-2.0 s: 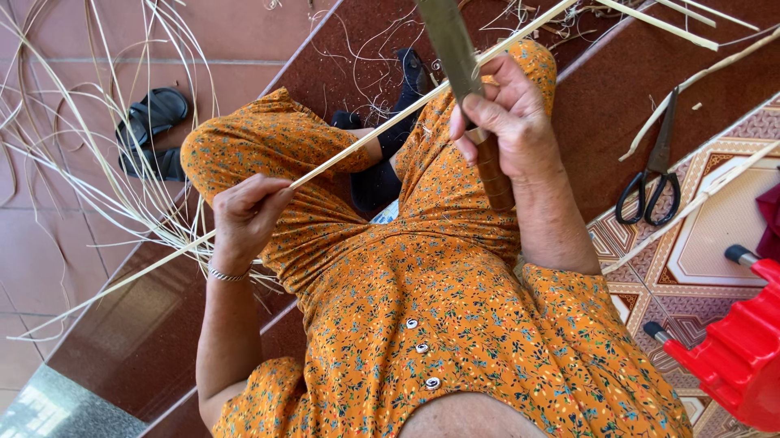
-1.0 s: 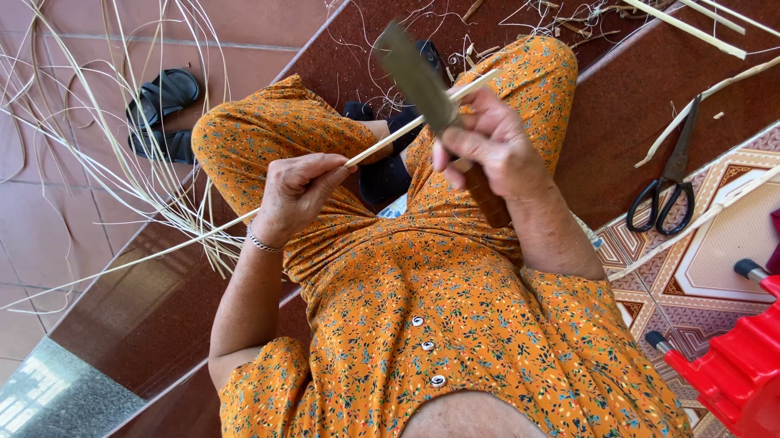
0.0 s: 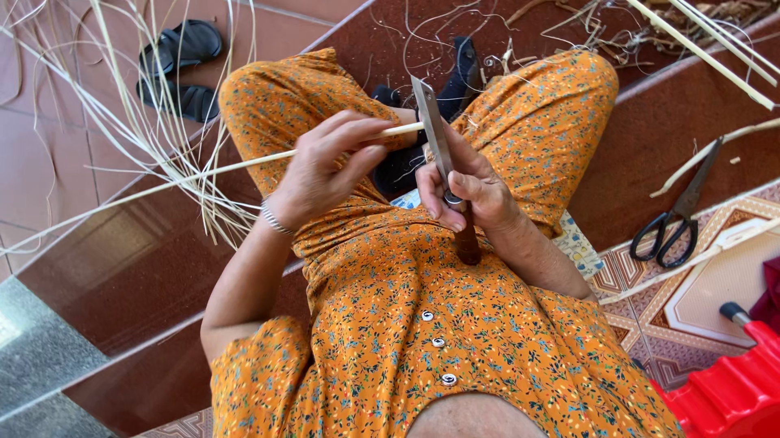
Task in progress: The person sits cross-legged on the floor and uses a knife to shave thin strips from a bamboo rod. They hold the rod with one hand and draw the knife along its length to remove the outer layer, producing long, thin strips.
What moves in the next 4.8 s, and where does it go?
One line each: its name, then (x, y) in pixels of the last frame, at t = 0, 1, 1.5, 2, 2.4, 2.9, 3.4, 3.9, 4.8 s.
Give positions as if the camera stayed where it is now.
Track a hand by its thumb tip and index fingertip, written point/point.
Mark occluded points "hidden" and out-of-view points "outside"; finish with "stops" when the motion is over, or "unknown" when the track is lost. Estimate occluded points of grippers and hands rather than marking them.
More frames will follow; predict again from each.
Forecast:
cleaver knife with wooden handle: (444, 168) (444, 130) (470, 139) (461, 146) (458, 149) (457, 153) (454, 155) (461, 163) (493, 157)
long bamboo strip: (219, 170) (230, 171) (219, 163) (219, 171) (219, 173) (223, 173) (228, 173) (236, 172) (279, 171)
left hand: (378, 152)/(382, 130) (434, 123)/(399, 98) (407, 112)/(396, 111) (407, 129)/(399, 130) (409, 134)/(396, 133) (415, 141)/(405, 139) (422, 147)/(414, 142) (406, 162)/(393, 161) (386, 162)/(380, 165)
right hand: (458, 173)/(430, 104) (456, 145)/(454, 82) (505, 132)/(454, 96) (489, 151)/(432, 110) (488, 155)/(428, 114) (487, 159)/(428, 125) (482, 156)/(430, 128) (490, 165)/(411, 150) (521, 164)/(443, 138)

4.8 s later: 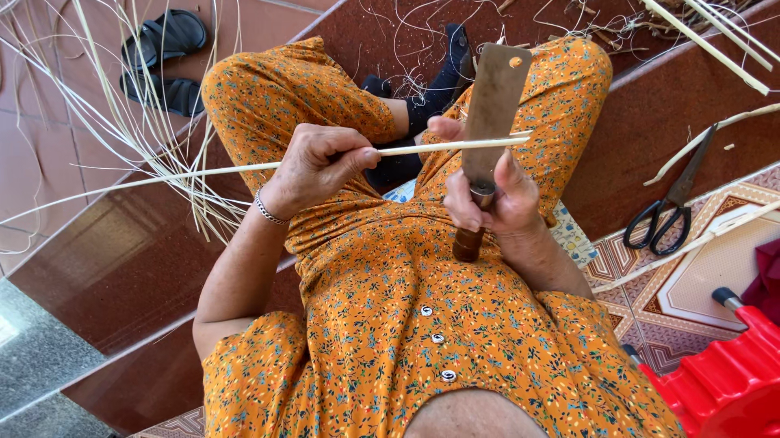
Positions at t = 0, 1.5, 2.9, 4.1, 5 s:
cleaver knife with wooden handle: (487, 152) (487, 156) (421, 178) (474, 145) (470, 143)
long bamboo strip: (268, 167) (379, 156) (382, 177) (370, 155) (367, 159)
left hand: (379, 158)/(372, 160) (375, 163)/(365, 165) (395, 176)/(386, 174) (348, 163)/(341, 166) (360, 169)/(356, 169)
right hand: (516, 160)/(436, 132) (504, 154)/(443, 139) (443, 175)/(390, 172) (503, 140)/(438, 129) (491, 129)/(430, 128)

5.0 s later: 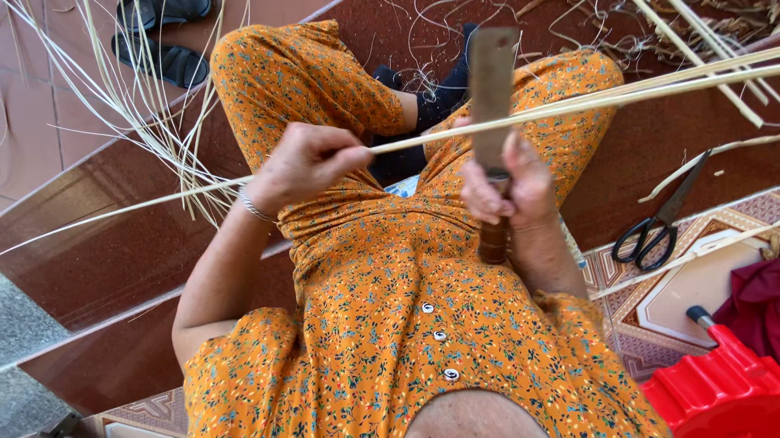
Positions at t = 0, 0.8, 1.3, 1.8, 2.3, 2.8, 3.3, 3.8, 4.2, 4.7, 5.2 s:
cleaver knife with wooden handle: (492, 144) (451, 152) (434, 158) (479, 128) (412, 160) (450, 135) (412, 151) (451, 142) (437, 141) (434, 146) (475, 122)
long bamboo strip: (384, 148) (394, 150) (385, 157) (371, 140) (389, 149) (382, 141) (382, 140) (436, 113) (406, 133) (391, 146) (368, 139)
left hand: (373, 158)/(368, 157) (382, 157)/(377, 155) (372, 161)/(365, 163) (342, 154)/(336, 152) (389, 154)/(383, 153) (343, 153)/(337, 154) (376, 145)/(365, 147) (361, 153)/(363, 151) (390, 139)/(384, 140) (380, 156)/(375, 156) (335, 151)/(329, 153)
right hand: (517, 132)/(453, 123) (476, 142)/(420, 144) (451, 145)/(392, 146) (510, 111)/(442, 109) (430, 147)/(387, 151) (481, 118)/(416, 118) (429, 135)/(380, 150) (466, 119)/(404, 128) (460, 123)/(408, 131) (458, 133)/(396, 133) (505, 107)/(438, 103)

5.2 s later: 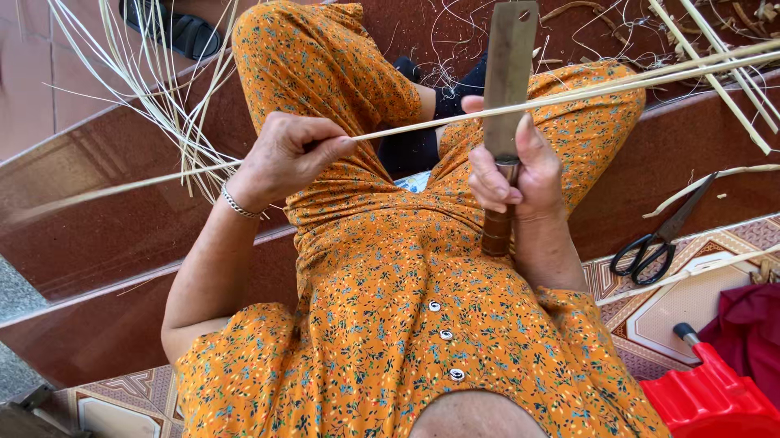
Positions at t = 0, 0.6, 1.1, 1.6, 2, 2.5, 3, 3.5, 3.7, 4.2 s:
cleaver knife with wooden handle: (503, 127) (464, 140) (418, 152) (465, 125) (434, 141) (404, 148) (461, 118) (393, 134) (406, 112) (391, 105)
long bamboo strip: (390, 131) (399, 132) (423, 142) (438, 117) (446, 122) (500, 113) (509, 88) (544, 102) (523, 86) (476, 87)
thin pale bamboo strip: hidden hidden hidden hidden hidden hidden hidden (565, 69) (544, 68) (535, 76)
left hand: (353, 140)/(347, 141) (370, 140)/(368, 136) (393, 154)/(389, 148) (347, 136)/(342, 138) (372, 134)/(367, 132) (381, 138)/(368, 145) (339, 136)/(337, 139) (378, 111)/(326, 43) (346, 53)/(273, 20) (504, 96)/(489, 75)
right hand: (537, 115)/(467, 102) (490, 121)/(428, 116) (439, 146)/(390, 140) (491, 119)/(425, 106) (459, 124)/(402, 120) (424, 135)/(379, 130) (488, 106)/(413, 97) (409, 115)/(373, 123) (429, 100)/(380, 100) (398, 85)/(374, 58)

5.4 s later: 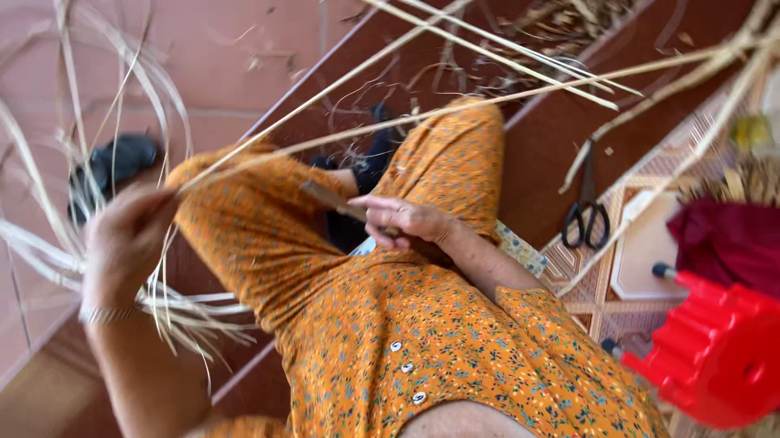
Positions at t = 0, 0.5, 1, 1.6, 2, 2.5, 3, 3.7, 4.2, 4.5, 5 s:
cleaver knife with wooden handle: (353, 211) (387, 224) (396, 202) (462, 171) (487, 104) (393, 148) (381, 154) (426, 141) (371, 177) (411, 150) (524, 119)
long bamboo strip: (366, 129) (253, 113) (301, 115) (266, 105) (298, 162) (292, 182) (316, 157) (310, 171) (330, 170) (305, 183) (263, 182)
thin pale bamboo strip: (323, 95) (304, 93) (339, 100) (211, 103) stops
left hand: (189, 188)/(184, 181) (129, 237)/(101, 228) (188, 110)/(161, 70) (296, 103)/(293, 97) (172, 193)/(165, 187) (190, 163)/(166, 124) (325, 156)/(321, 153) (279, 185)/(280, 184) (341, 179)/(335, 169) (318, 182)/(314, 179) (282, 179)/(278, 173)
right hand: (367, 211)/(344, 201) (400, 228)/(375, 216) (414, 209)/(381, 193) (478, 158)/(429, 136) (511, 79)/(463, 58) (406, 128)/(359, 134) (381, 162)/(363, 127) (431, 145)/(423, 124) (378, 183)/(366, 160) (416, 158)/(410, 139) (536, 92)/(529, 74)

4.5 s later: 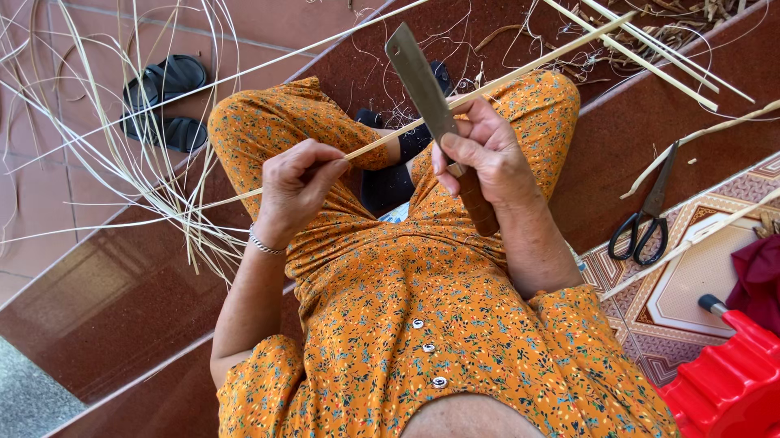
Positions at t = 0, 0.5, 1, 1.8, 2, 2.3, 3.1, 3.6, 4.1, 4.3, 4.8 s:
cleaver knife with wooden handle: (441, 129) (574, 93) (381, 175) (475, 114) (530, 103) (577, 131) (553, 113) (377, 172) (395, 153) (417, 141) (469, 108)
long bamboo strip: (329, 164) (289, 162) (335, 166) (309, 174) (288, 180) (275, 172) (317, 162) (347, 163) (351, 169) (341, 174) (332, 165)
left hand: (344, 163)/(339, 160) (308, 159)/(304, 153) (353, 155)/(354, 151) (320, 171)/(320, 167) (304, 172)/(305, 169) (295, 154)/(297, 157) (296, 171)/(299, 170) (356, 162)/(360, 146) (346, 175)/(343, 171) (332, 180)/(328, 176) (288, 186)/(286, 182)
right hand: (446, 138)/(441, 117) (590, 61)/(583, 40) (388, 174)/(372, 136) (485, 115)/(469, 98) (538, 92)/(518, 76) (610, 82)/(594, 37) (581, 76)/(551, 36) (382, 174)/(370, 144) (405, 155)/(394, 149) (425, 141)/(415, 136) (477, 108)/(462, 98)

